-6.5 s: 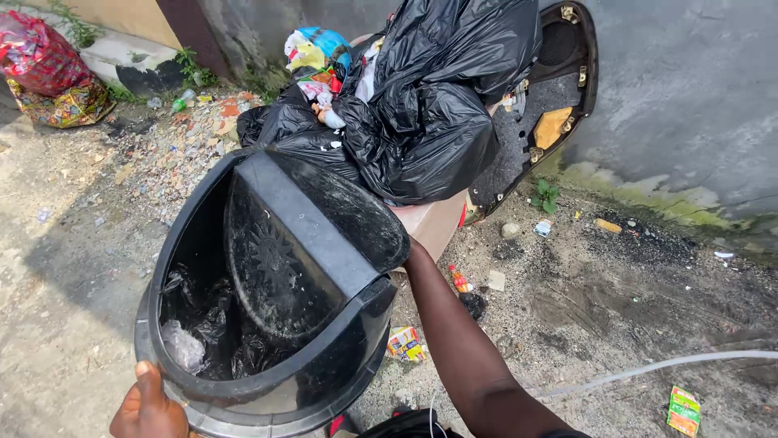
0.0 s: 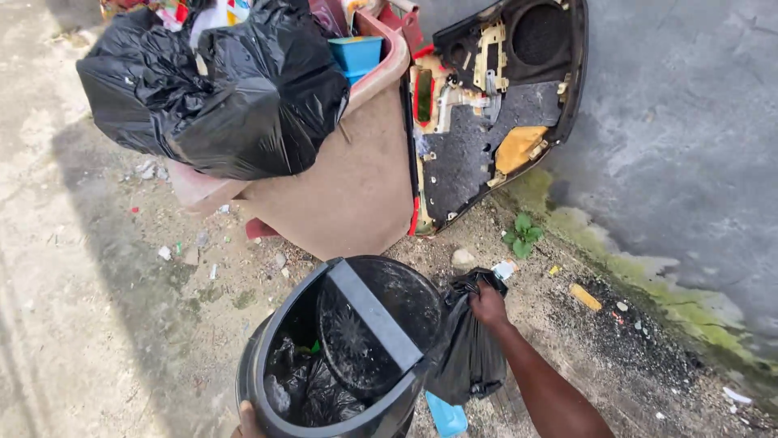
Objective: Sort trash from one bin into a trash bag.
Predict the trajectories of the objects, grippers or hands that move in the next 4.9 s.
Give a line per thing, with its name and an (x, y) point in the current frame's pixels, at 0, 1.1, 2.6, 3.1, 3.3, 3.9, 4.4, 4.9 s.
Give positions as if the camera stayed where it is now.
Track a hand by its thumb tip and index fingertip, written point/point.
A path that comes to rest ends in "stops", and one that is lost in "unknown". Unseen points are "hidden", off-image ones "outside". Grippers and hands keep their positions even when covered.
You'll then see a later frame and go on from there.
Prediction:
black round bin: (331, 383) (326, 414) (293, 430) stops
black swing-top bin lid: (346, 343) (325, 381) (292, 403) (308, 359) (369, 333) (621, 368) (632, 404) (644, 406)
large black trash bag: (468, 341) (427, 300) (450, 296) stops
left hand: (243, 420)/(263, 416) (237, 432)/outside outside (248, 410)/(242, 409) (308, 368)/(296, 363) (544, 383)/(504, 364) (552, 412)/(505, 388) (586, 423)/(564, 422)
right hand: (471, 293)/(474, 285) (422, 285)/(436, 269) (354, 387)/(351, 382) (407, 359)/(404, 354) (480, 344)/(492, 327) (655, 422)/(706, 416) outside (623, 426)/outside

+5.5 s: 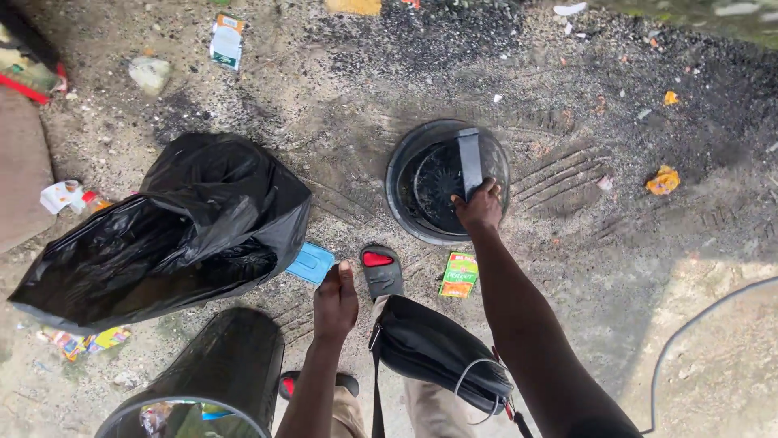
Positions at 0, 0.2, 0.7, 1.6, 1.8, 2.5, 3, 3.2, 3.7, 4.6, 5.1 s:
black round bin: (204, 387) (204, 387) (204, 387) (204, 387) (204, 387) (204, 387) (204, 387) (204, 387) (204, 387) (224, 335) (247, 306)
black swing-top bin lid: (446, 181) (437, 191) (423, 178) stops
large black trash bag: (176, 231) (176, 231) (176, 231) (160, 234) (151, 230) (138, 207) (174, 229) (181, 214) (199, 205) (206, 204) (206, 204)
left hand: (346, 263)/(349, 275) (311, 280)/(319, 284) (253, 264)/(223, 238) (83, 306)/(33, 271) (88, 298)/(35, 249) (70, 315)/outside (65, 302)/outside (74, 275)/outside (210, 353)/(191, 342) (251, 404)/(239, 405) (261, 380)/(250, 377)
right hand: (455, 199)/(499, 177) (448, 202)/(483, 185) (273, 216)/(258, 180) (321, 172)/(311, 162) (247, 218)/(234, 209) (265, 209)/(242, 196) (366, 220)/(372, 215) (344, 228)/(320, 205) (260, 239)/(263, 228) (213, 392)/(209, 387) (185, 398)/(190, 397)

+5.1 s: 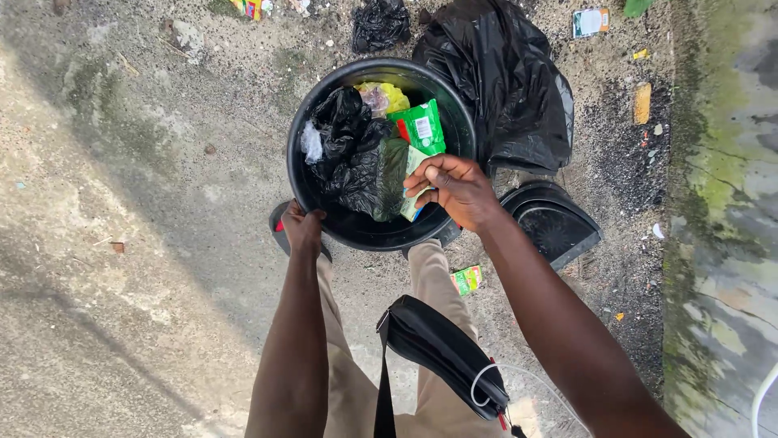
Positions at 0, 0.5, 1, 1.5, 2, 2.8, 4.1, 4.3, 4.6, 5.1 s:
black round bin: (382, 155) (398, 165) stops
left hand: (322, 215)/(318, 203) (431, 184)/(417, 126) (641, 274)/(638, 235) (641, 378)/(638, 351) (651, 436)/(652, 406) unknown
right hand: (432, 171)/(419, 173) (441, 134)/(425, 128) (593, 211)/(543, 172) (658, 348)/(553, 284) (640, 357)/(535, 288) unknown

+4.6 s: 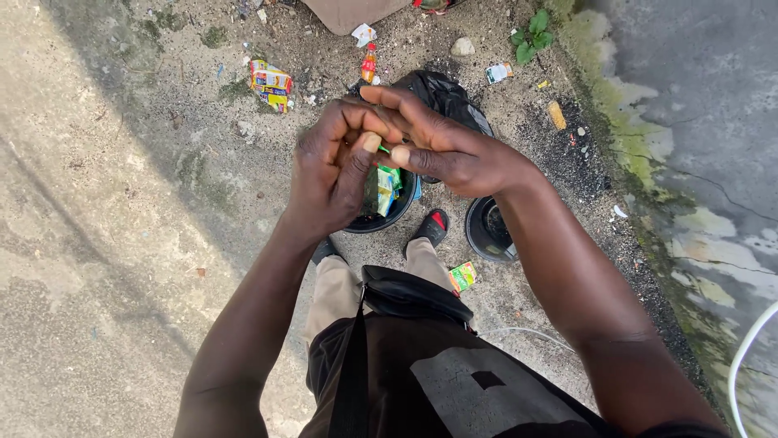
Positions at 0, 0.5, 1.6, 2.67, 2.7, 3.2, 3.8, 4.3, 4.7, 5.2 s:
small greenish-black filled plastic bag: (370, 195) (370, 195) (370, 195) (370, 195) (370, 195) (369, 184) (352, 188) (354, 167) (400, 164) (418, 174)
left hand: (373, 136)/(384, 129) (396, 167)/(399, 159) (312, 139)/(323, 150) (374, 211)/(341, 205) (377, 212)/(341, 206) (385, 203)/(346, 199) (351, 207)/(342, 204) (343, 192)/(345, 189) (394, 177)/(385, 177) (411, 173)/(393, 183)
right hand: (395, 167)/(364, 90) (413, 178)/(361, 113) (391, 165)/(371, 89) (384, 205)/(386, 196) (383, 204)/(386, 194) (377, 195)/(388, 188) (384, 186)/(389, 193) (404, 154)/(399, 160) (435, 162)/(403, 164) (455, 178)/(431, 173)

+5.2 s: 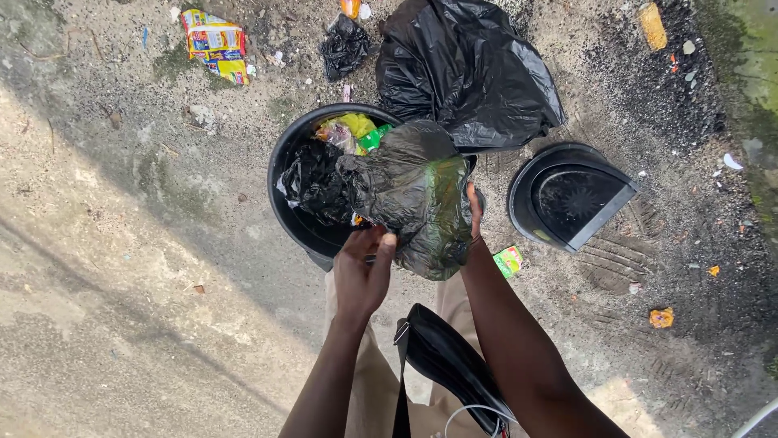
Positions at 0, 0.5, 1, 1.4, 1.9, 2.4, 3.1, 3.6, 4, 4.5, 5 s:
large black trash bag: (466, 75) (466, 75) (466, 75) (466, 75) (475, 63) (491, 53) (455, 27) (440, 21) outside (471, 13) (484, 9)
small greenish-black filled plastic bag: (416, 198) (414, 197) (468, 176) (534, 178) (530, 195) (486, 122) (424, 56) (460, 26) (460, 26) hidden hidden
left hand: (397, 238)/(378, 231) (353, 209)/(353, 202) (467, 229)/(461, 216) (522, 230)/(530, 200) (458, 112)/(474, 81) (475, 38)/(485, 27) outside outside outside outside outside
right hand: (472, 183)/(438, 175) (468, 192)/(445, 188) (487, 189)/(487, 181) (531, 199)/(533, 196) (537, 200)/(535, 192) (497, 114)/(504, 112) (436, 73)/(446, 93) (532, 79)/(565, 16) outside/(626, 11) (581, 62)/(586, 21) (499, 89)/(505, 33)

